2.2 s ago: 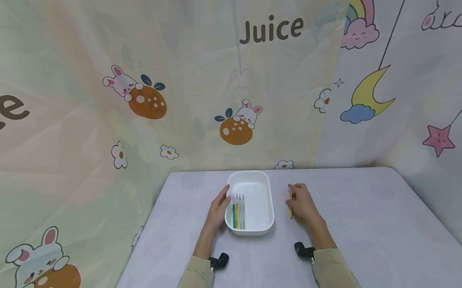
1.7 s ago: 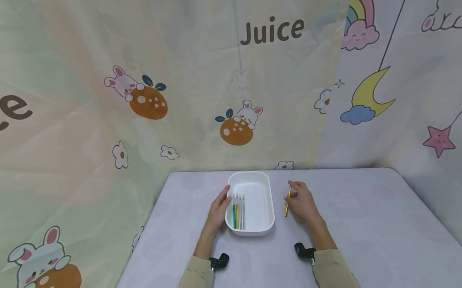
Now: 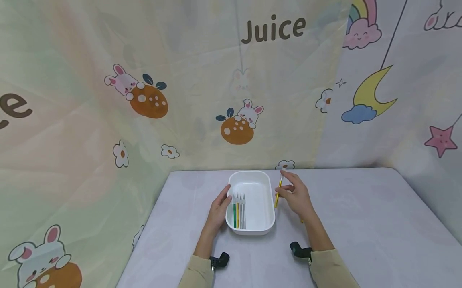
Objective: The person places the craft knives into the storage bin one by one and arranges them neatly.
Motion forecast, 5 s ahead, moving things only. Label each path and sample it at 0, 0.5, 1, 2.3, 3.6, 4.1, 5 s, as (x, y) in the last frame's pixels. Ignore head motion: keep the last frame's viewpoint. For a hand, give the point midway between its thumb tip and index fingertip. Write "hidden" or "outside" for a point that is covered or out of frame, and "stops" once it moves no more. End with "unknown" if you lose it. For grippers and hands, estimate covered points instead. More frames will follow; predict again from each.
gold craft knife: (279, 191) (272, 192) (267, 195) (261, 198) (248, 204) (248, 207) (248, 212)
right hand: (280, 181) (273, 182) (267, 184) (260, 188) (246, 194) (245, 199) (245, 207)

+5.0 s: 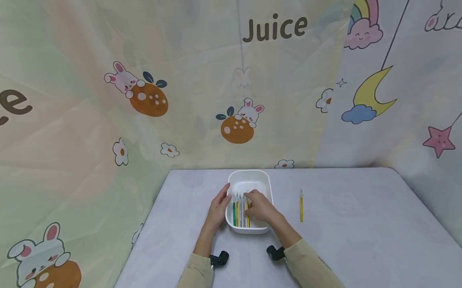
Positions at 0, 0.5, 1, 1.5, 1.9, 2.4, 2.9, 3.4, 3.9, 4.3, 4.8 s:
right hand: (245, 206) (244, 208) (244, 208) (243, 208) (243, 204) (244, 194) (254, 187) (267, 181) (277, 179) (280, 179) (287, 180)

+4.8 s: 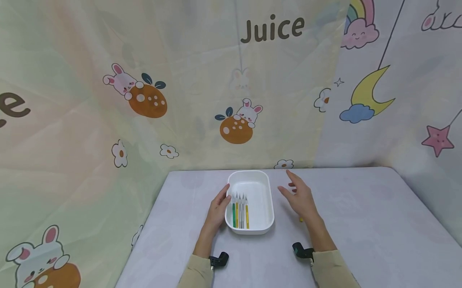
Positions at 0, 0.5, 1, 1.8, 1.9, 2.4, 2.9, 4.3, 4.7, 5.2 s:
right hand: (286, 180) (290, 181) (296, 182) (299, 187) (299, 187) (301, 191) stops

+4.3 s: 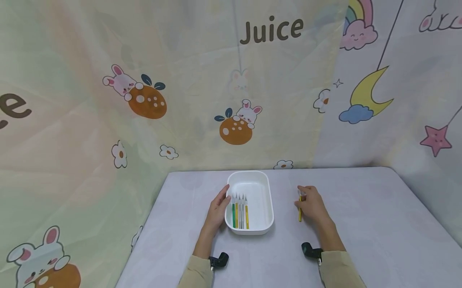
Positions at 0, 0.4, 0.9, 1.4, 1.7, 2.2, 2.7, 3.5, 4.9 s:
gold craft knife: (300, 206) (299, 204) (298, 204) (296, 199) (290, 194) (282, 194) (272, 196) (262, 202) (249, 205)
right hand: (300, 196) (300, 194) (299, 193) (297, 188) (292, 184) (283, 183) (272, 185) (261, 191) (247, 196)

